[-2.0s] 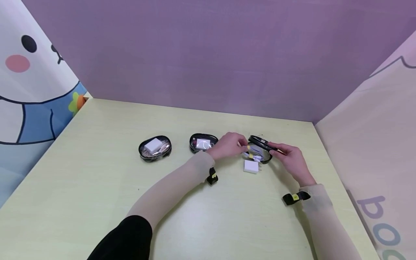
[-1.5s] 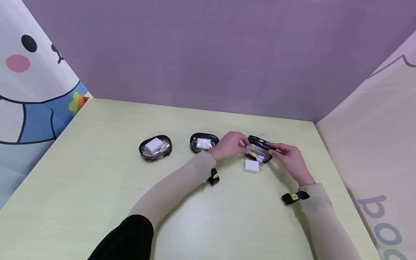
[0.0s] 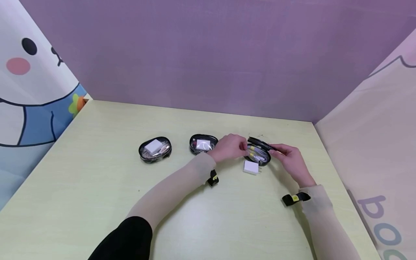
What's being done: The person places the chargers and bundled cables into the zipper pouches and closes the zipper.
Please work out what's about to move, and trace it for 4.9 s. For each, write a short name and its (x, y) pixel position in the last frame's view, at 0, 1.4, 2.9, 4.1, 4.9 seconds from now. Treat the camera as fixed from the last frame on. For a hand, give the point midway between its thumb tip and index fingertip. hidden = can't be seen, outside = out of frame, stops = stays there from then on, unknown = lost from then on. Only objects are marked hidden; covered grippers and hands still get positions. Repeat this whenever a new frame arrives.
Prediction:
black zipper pouch with clear lid: (259, 152) (259, 152) (257, 153) (255, 155) (252, 162)
white charger: (251, 168) (251, 167) (253, 153) (253, 153) (249, 162)
left hand: (246, 153) (246, 166) (247, 151) (246, 152) (247, 162)
right hand: (268, 149) (268, 151) (267, 150) (262, 162) (265, 157)

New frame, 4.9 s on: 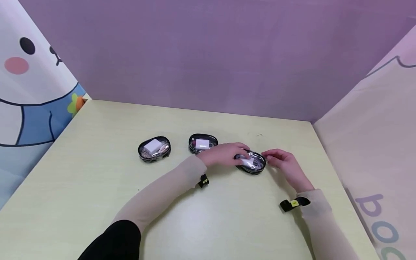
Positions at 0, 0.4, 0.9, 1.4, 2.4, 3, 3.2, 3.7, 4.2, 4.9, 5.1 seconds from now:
black zipper pouch with clear lid: (251, 162) (241, 169) (230, 174) (225, 174) (219, 174) (219, 175) (219, 175) (222, 174) stops
white charger: (248, 161) (238, 169) (226, 174) (222, 174) hidden hidden hidden hidden hidden hidden hidden
left hand: (246, 161) (236, 169) (224, 173) (218, 174) (218, 179) stops
right hand: (264, 156) (251, 164) (240, 169) (237, 169) (230, 166) (232, 168) (233, 169) (234, 166) (237, 170) (241, 177) (242, 179)

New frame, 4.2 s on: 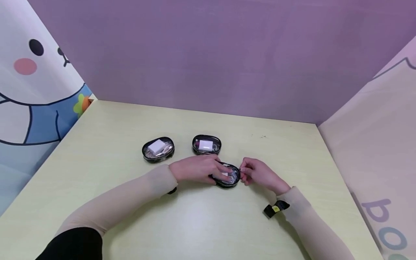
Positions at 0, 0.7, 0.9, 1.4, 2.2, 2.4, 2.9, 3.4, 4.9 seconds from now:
black zipper pouch with clear lid: (226, 176) (226, 175) (226, 176) (228, 172) (229, 173) (229, 173) (228, 173) (230, 173) (231, 168)
left hand: (222, 183) (222, 182) (221, 182) (222, 178) (224, 174) (224, 175) (223, 175) (224, 175) (229, 165)
right hand: (241, 172) (244, 178) (245, 181) (246, 176) (244, 170) (246, 173) (245, 180) (243, 184) (245, 170)

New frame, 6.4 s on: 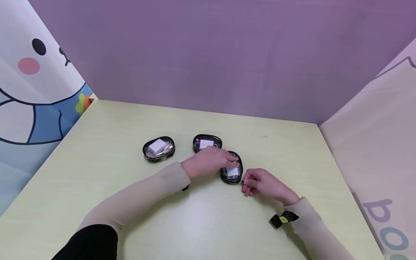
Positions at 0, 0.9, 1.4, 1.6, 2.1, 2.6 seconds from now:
white charger: (233, 170) (241, 169) stops
right hand: (244, 184) (253, 171) (253, 177) (252, 180) (246, 186) (244, 186)

